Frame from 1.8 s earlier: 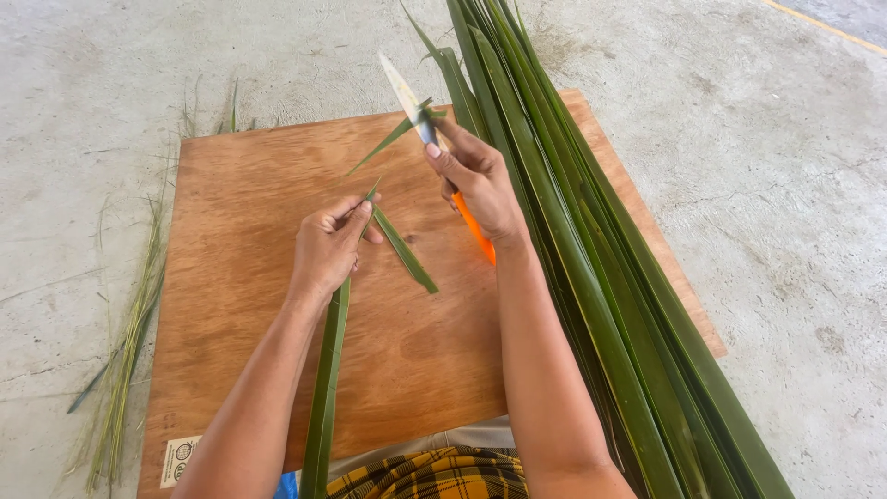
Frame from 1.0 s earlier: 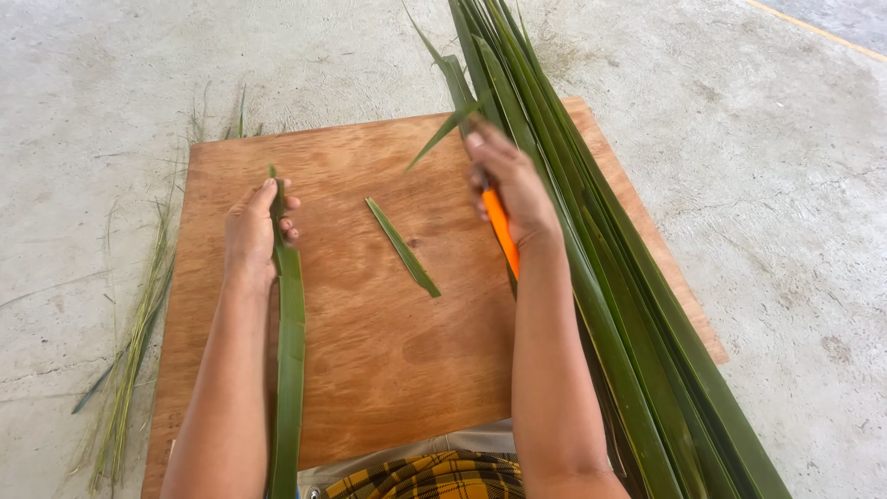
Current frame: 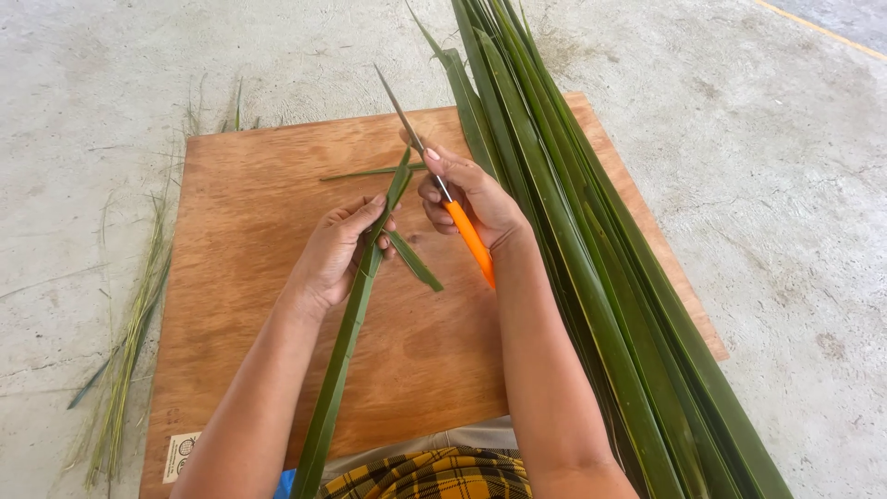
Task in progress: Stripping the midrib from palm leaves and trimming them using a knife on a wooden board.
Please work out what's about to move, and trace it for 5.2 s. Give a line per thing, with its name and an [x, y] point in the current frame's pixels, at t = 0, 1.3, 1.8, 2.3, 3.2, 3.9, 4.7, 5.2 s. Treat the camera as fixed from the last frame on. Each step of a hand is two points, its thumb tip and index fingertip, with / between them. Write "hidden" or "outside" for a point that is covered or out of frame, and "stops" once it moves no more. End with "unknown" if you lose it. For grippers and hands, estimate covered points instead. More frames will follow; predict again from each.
orange-handled knife: [438, 179] [406, 203] [400, 197] [400, 195] [456, 157] [410, 201] [408, 205] [402, 204]
left hand: [378, 199]/[393, 210] [374, 191]/[392, 205] [368, 186]/[381, 200] [365, 186]/[378, 206] [364, 197]/[377, 213] [373, 197]/[392, 208] [375, 195]/[384, 202] [368, 195]/[387, 197]
right hand: [430, 151]/[406, 135] [393, 186]/[375, 194] [385, 197]/[381, 168] [385, 195]/[386, 161] [443, 141]/[446, 113] [397, 191]/[389, 164] [398, 196]/[385, 179] [392, 200]/[384, 168]

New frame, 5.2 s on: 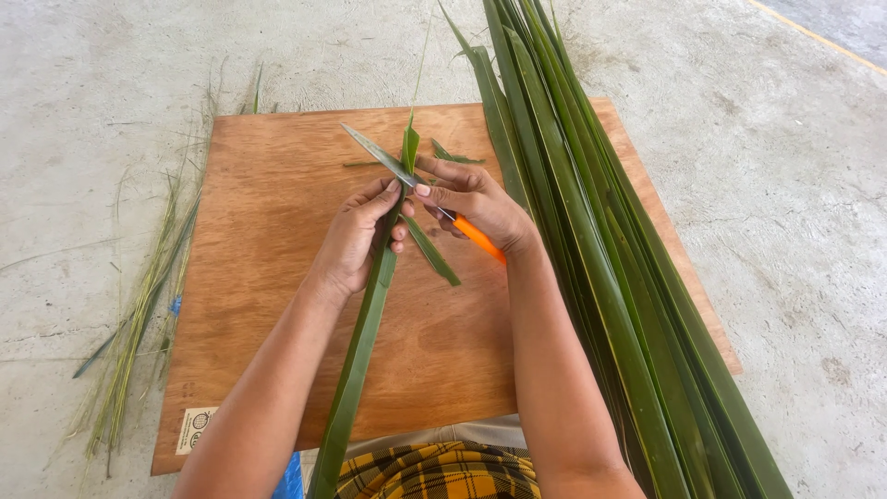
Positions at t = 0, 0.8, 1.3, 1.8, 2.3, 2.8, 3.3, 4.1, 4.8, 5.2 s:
orange-handled knife: [427, 195] [436, 169] [471, 164] [426, 194] [419, 191] [430, 173] [468, 179] [440, 197] [442, 190] [430, 198]
long green palm leaf: [367, 322] [363, 330] [358, 332] [360, 333] [349, 335] [350, 337] [348, 337] [355, 337] [363, 326] [362, 324]
left hand: [393, 184]/[411, 188] [402, 190]/[414, 204] [386, 190]/[400, 205] [390, 190]/[404, 204] [387, 197]/[387, 208] [386, 193]/[392, 212] [387, 193]/[401, 210] [399, 194]/[413, 211] [399, 195]/[408, 201] [398, 188]/[408, 201]
right hand: [418, 191]/[410, 158] [419, 175]/[430, 130] [459, 147]/[466, 108] [415, 193]/[405, 165] [408, 196]/[408, 156] [415, 182]/[422, 139] [450, 155]/[451, 126] [426, 188]/[417, 158] [435, 173]/[417, 168] [424, 186]/[401, 175]

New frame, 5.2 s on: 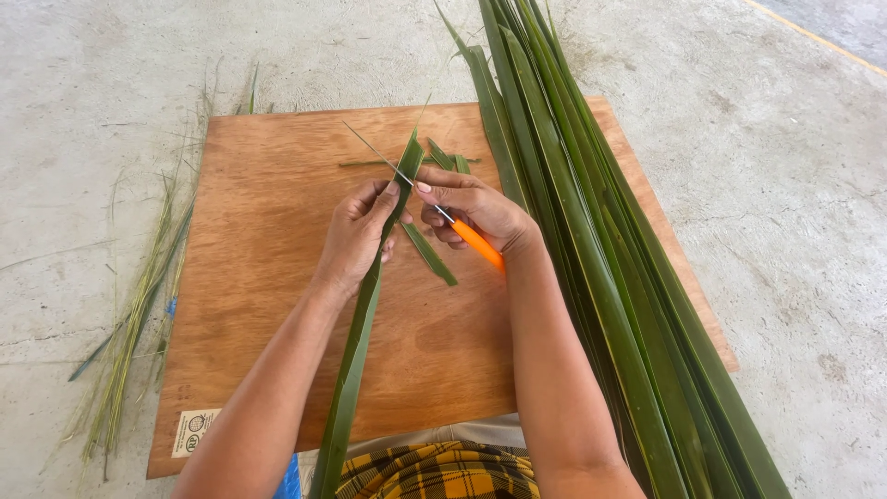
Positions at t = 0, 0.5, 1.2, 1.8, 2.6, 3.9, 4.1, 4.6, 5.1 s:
orange-handled knife: [427, 198] [426, 194] [415, 182] [426, 169] [497, 146] [476, 169] [458, 180] [430, 196] [421, 196]
long green palm leaf: [360, 324] [342, 323] [354, 329] [355, 332] [349, 340] [385, 328] [373, 322] stops
left hand: [395, 188]/[406, 201] [387, 188]/[400, 195] [393, 188]/[406, 198] [396, 193]/[407, 208] [394, 194]/[407, 208] [429, 221]/[436, 222] [410, 210]/[417, 209] [392, 188]/[405, 191] [391, 187]/[403, 190]
right hand: [421, 186]/[398, 175] [427, 187]/[400, 176] [406, 195]/[414, 142] [410, 183]/[414, 136] [487, 129]/[495, 90] [474, 141]/[453, 116] [454, 156]/[433, 158] [424, 183]/[405, 168] [411, 193]/[409, 153]

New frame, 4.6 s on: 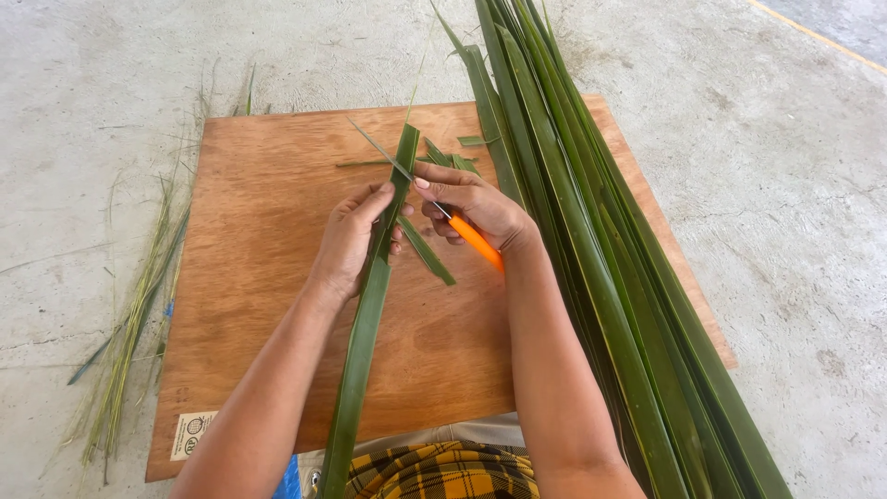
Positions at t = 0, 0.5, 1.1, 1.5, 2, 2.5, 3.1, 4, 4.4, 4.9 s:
orange-handled knife: [427, 195] [418, 195] [424, 174] [450, 179] [415, 195] [407, 197] [416, 165] [472, 177] [424, 195] [468, 169]
long green palm leaf: [366, 319] [366, 319] [366, 318] [367, 319] [362, 318] [362, 317] [353, 334] [346, 335] [352, 334] [349, 340]
left hand: [389, 187]/[402, 191] [388, 186]/[399, 189] [390, 191]/[399, 200] [385, 190]/[397, 199] [374, 184]/[385, 195] [374, 190]/[383, 202] [383, 198]/[391, 209] [378, 190]/[392, 204] [396, 198]/[410, 207] [406, 212]/[413, 227]
right hand: [420, 182]/[401, 168] [408, 193]/[405, 152] [411, 184]/[418, 139] [434, 163]/[436, 125] [406, 178]/[386, 161] [392, 182]/[382, 152] [404, 175]/[412, 130] [464, 132]/[478, 106] [414, 177]/[393, 151] [461, 136]/[453, 109]

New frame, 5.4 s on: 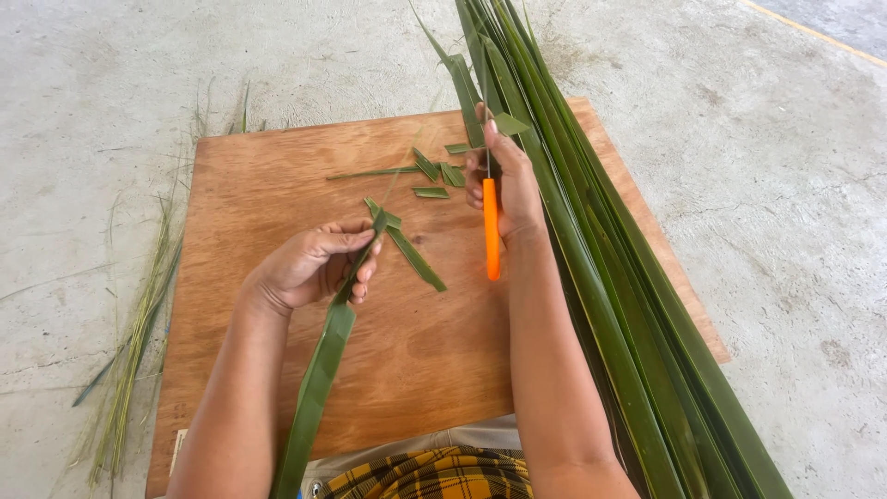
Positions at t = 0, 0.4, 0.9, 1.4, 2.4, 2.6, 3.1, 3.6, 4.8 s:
orange-handled knife: [488, 158] [436, 194] [440, 188] [404, 213] [396, 209] [392, 202] [394, 192] [415, 172] [394, 208]
long green palm leaf: [327, 353] [349, 339] [366, 331] [341, 330] stops
left hand: [369, 232]/[371, 248] [371, 209]/[385, 214] [396, 221]/[407, 222] [374, 201]/[383, 210] [362, 195]/[375, 205] [367, 197]/[380, 202] [367, 197]/[377, 216] [377, 201]/[385, 225] [347, 189]/[364, 211]
right hand: [491, 122]/[470, 113] [422, 157]/[428, 189] [429, 151]/[410, 137] [390, 196]/[371, 193] [384, 200]/[368, 172] [377, 203]/[369, 177] [382, 198]/[394, 155] [398, 175]/[405, 141] [383, 190]/[375, 200]

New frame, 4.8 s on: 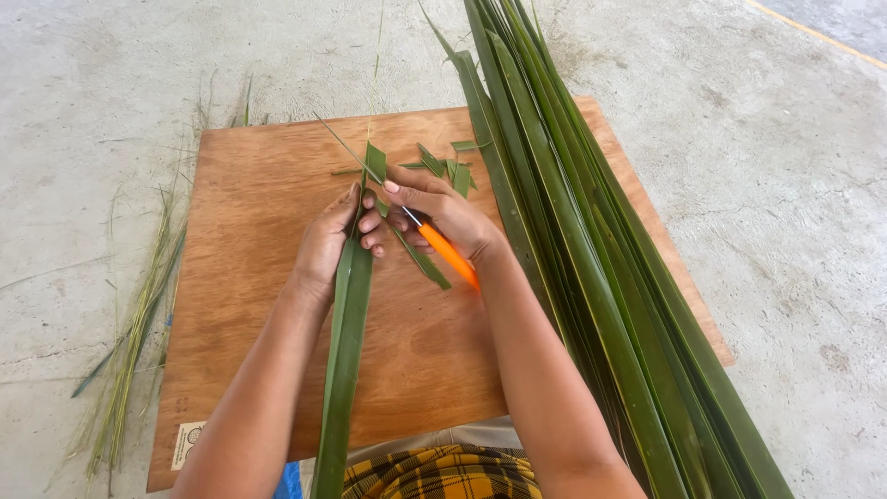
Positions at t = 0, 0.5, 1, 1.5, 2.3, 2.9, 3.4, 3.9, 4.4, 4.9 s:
orange-handled knife: [399, 204] [387, 207] [383, 193] [410, 168] [464, 154] [407, 213] [395, 202] [423, 180] [423, 192] [446, 178]
long green palm leaf: [346, 326] [342, 328] [338, 333] [329, 348] [328, 349] [330, 347] [327, 349] [330, 349] [340, 344] [347, 335]
left hand: [351, 184]/[368, 206] [361, 205]/[354, 213] [358, 201]/[347, 215] [373, 217]/[362, 227] [371, 214]/[364, 234] [376, 199]/[387, 222] [373, 202]/[387, 217] [382, 204]/[388, 230] [385, 202]/[400, 224] [394, 209]/[403, 223]
right hand: [388, 185]/[379, 195] [374, 195]/[355, 178] [371, 202]/[371, 163] [407, 179]/[406, 132] [449, 135]/[464, 100] [388, 196]/[370, 176] [379, 212]/[389, 158] [399, 183]/[418, 148] [412, 169]/[398, 150] [438, 146]/[423, 125]

